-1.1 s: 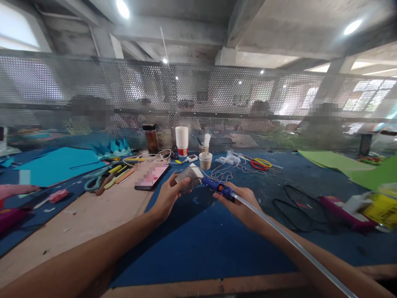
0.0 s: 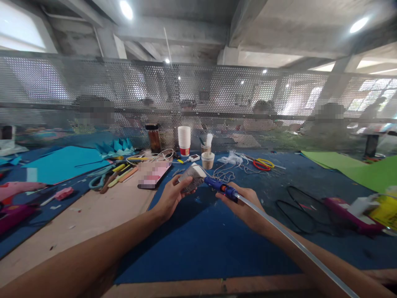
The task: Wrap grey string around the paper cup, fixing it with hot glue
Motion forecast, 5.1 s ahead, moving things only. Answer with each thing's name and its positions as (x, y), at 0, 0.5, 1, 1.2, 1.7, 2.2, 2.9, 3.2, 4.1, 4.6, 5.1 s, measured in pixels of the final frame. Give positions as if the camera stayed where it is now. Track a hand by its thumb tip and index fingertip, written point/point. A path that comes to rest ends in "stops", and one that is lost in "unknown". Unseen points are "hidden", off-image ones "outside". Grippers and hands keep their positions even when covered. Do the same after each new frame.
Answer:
blue hot glue gun: (223, 189) (223, 188) (224, 188) (224, 188) (224, 188) (223, 188) (224, 187) (224, 188) (228, 182) (229, 207) (228, 212)
right hand: (218, 195)/(225, 197) (219, 194)/(225, 197) (219, 194)/(226, 197) (218, 194)/(225, 197) (219, 194)/(225, 197) (219, 195)/(226, 196) (218, 195)/(226, 197) (219, 194)/(226, 197) (222, 189)/(227, 192) (230, 206)/(246, 220) (230, 192)/(234, 193)

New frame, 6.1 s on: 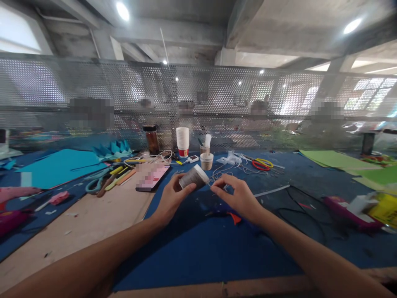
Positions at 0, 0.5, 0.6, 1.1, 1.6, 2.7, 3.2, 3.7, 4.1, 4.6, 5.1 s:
string-wrapped paper cup: (194, 179) (195, 179) (195, 179) (196, 179) (197, 180) (199, 182) (200, 182) (199, 183) (202, 182) (202, 184) (198, 182)
right hand: (213, 187)/(213, 190) (213, 189)/(215, 194) (214, 189)/(215, 194) (213, 190)/(214, 195) (213, 189)/(214, 194) (213, 190)/(215, 194) (214, 189)/(216, 194) (211, 192)/(216, 178) (215, 186)/(215, 185) (223, 180)/(221, 172) (229, 182)/(234, 185)

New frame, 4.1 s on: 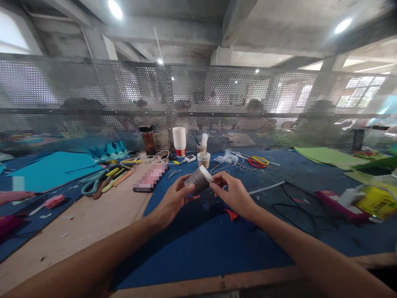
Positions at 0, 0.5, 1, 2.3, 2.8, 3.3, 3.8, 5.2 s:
string-wrapped paper cup: (198, 180) (198, 183) (195, 181) (189, 178) stops
blue hot glue gun: (226, 210) (226, 210) (226, 210) (225, 163) (224, 176) (224, 178) stops
left hand: (196, 184)/(197, 176) (199, 188)/(197, 180) (189, 178)/(197, 181) (188, 177)/(188, 176) (191, 180)/(190, 175) stops
right hand: (211, 184)/(211, 183) (219, 178)/(217, 171) (225, 180)/(230, 182) (222, 173)/(227, 179) (219, 185)/(220, 187) (221, 185)/(220, 181) (219, 187)/(221, 188) (218, 186)/(224, 187)

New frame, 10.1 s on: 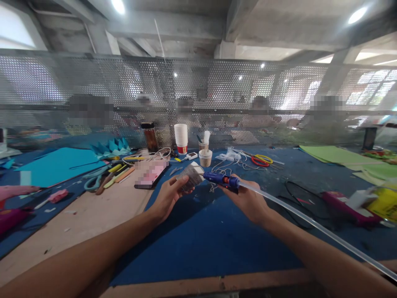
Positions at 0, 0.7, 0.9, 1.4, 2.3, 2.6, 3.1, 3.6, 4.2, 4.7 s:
blue hot glue gun: (223, 180) (223, 181) (223, 181) (224, 181) (223, 181) (223, 181) (223, 181) (228, 174) (221, 204) (222, 210)
grey string: (220, 169) (220, 169) (220, 169) (220, 169) (220, 169) (220, 169) (220, 169) (220, 169) (220, 169) (215, 176)
right hand: (221, 186)/(227, 187) (221, 186)/(228, 188) (221, 186)/(228, 188) (221, 185)/(227, 188) (221, 187)/(227, 187) (221, 187)/(227, 187) (221, 186)/(227, 187) (222, 181)/(227, 186) (224, 206)/(237, 213) (216, 178)/(207, 170)

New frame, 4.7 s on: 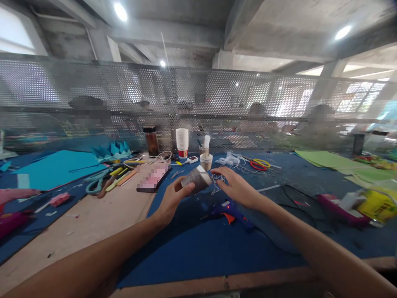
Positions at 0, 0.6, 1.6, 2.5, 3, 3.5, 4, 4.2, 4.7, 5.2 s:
right hand: (218, 181)/(210, 173) (217, 181)/(216, 182) (214, 190)/(214, 194) (213, 190)/(213, 194) (212, 190)/(214, 194) (212, 190)/(214, 194) (211, 192)/(211, 196) (211, 191)/(212, 195) (211, 189)/(217, 198) (211, 190)/(215, 181)

